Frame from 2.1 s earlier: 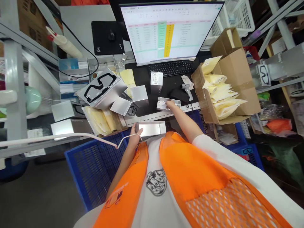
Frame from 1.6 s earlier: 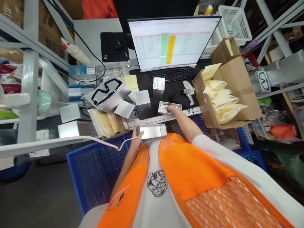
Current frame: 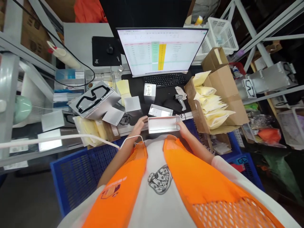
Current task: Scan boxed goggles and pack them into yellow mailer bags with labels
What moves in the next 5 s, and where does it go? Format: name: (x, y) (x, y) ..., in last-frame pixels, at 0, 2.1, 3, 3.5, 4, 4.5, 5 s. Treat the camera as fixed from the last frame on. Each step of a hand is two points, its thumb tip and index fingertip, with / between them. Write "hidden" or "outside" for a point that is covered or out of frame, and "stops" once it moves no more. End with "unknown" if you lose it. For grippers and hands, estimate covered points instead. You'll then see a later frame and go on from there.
silver goggle box with barcode label: (150, 92) (165, 104) (149, 86) stops
black goggle case: (171, 105) hidden (175, 103) (200, 99) (191, 111) (199, 121) (166, 111)
left hand: (144, 120)/(145, 115) (165, 103)/(154, 95) (156, 86)/(146, 81) (194, 110)/(184, 94) (185, 118)/(180, 103) unknown

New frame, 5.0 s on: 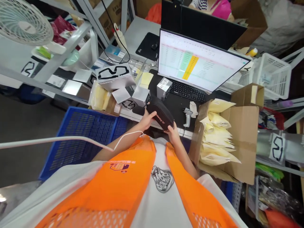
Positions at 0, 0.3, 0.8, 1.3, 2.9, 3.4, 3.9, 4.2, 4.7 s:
open silver box tray: hidden hidden hidden (163, 117) (168, 109) (170, 114) (168, 117) (171, 121) (178, 126)
black goggle case: (160, 114) (160, 114) (163, 114) (164, 116) (172, 110) (173, 113) (171, 116) (176, 122) (182, 129)
silver goggle box with plain end: (141, 96) (141, 96) (141, 96) (141, 96) (141, 96) (141, 96) (144, 95) (147, 98) (151, 106)
left hand: (157, 112)/(153, 103) (156, 107)/(155, 103) (158, 106)/(156, 106) (158, 108)/(160, 105) (101, 80)/(104, 73) unknown
right hand: (167, 125)/(169, 119) (168, 124)/(168, 122) (172, 118)/(171, 118) (171, 120)/(174, 119) (165, 116)/(176, 111) (167, 119)/(176, 115) (165, 123)/(174, 119) (168, 127)/(178, 123) (174, 139)/(182, 125)

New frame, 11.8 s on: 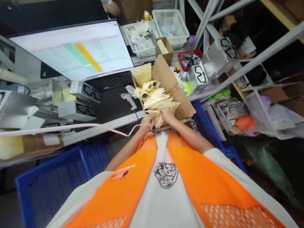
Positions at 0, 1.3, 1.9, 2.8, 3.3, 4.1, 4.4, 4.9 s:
yellow backing sheet: hidden (164, 114) (165, 115) (175, 100) (168, 108) hidden hidden hidden
left hand: (155, 119)/(156, 118) (157, 117)/(157, 114) (158, 121)/(159, 121) (162, 122)/(163, 119) (162, 122)/(165, 120) (151, 107)/(151, 108) (152, 106)/(152, 109) (161, 104)/(161, 105)
right hand: (161, 113)/(160, 113) (170, 116)/(170, 118) (173, 121)/(172, 117) (179, 100)/(182, 105) (169, 104)/(167, 107) (166, 111)/(165, 111) (158, 113)/(160, 112) (169, 98)/(167, 97)

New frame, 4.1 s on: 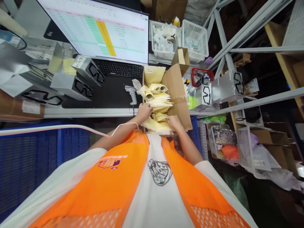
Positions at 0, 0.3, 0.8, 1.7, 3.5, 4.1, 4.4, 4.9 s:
white barcode label: hidden hidden hidden hidden hidden (169, 116) (165, 124) (169, 125)
white barcode label: hidden hidden hidden hidden hidden (167, 109) (163, 114) (159, 123)
left hand: (153, 110)/(151, 111) (153, 109)/(152, 112) (162, 111)/(162, 111) (162, 108)/(161, 109) (162, 108)/(161, 108) (163, 103)/(164, 105) (161, 110)/(164, 110) (161, 127)/(158, 121)
right hand: (166, 119)/(164, 118) (157, 118)/(159, 118) (172, 107)/(170, 105) (173, 108)/(170, 108) (161, 111)/(162, 111) (173, 126)/(168, 120) (171, 133)/(165, 130) (174, 127)/(170, 126)

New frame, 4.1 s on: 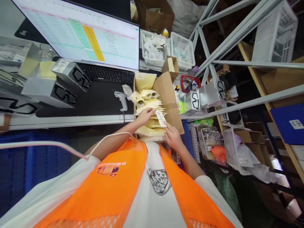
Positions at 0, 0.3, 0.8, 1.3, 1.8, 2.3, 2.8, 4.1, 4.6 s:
white barcode label: (162, 122) (158, 130) (162, 131) (150, 144) (153, 145) (156, 144) (171, 141) (191, 146) (188, 145)
white barcode label: (160, 115) (156, 121) (152, 130) (159, 138) (160, 140) (163, 138) hidden (159, 112) hidden
left hand: (155, 110)/(156, 111) (154, 117)/(156, 116) (154, 134)/(150, 128) (158, 134)/(158, 141) (161, 135)/(160, 143) (164, 135)/(161, 140) (172, 142)/(171, 140) (159, 110)/(156, 112) (162, 119)/(161, 116)
right hand: (166, 133)/(161, 127) (164, 140)/(159, 137) (167, 134)/(163, 132) (158, 137)/(159, 138) (161, 137)/(161, 140) (167, 135)/(164, 135) (175, 140)/(172, 140) (193, 151)/(190, 152) (196, 149)/(193, 149)

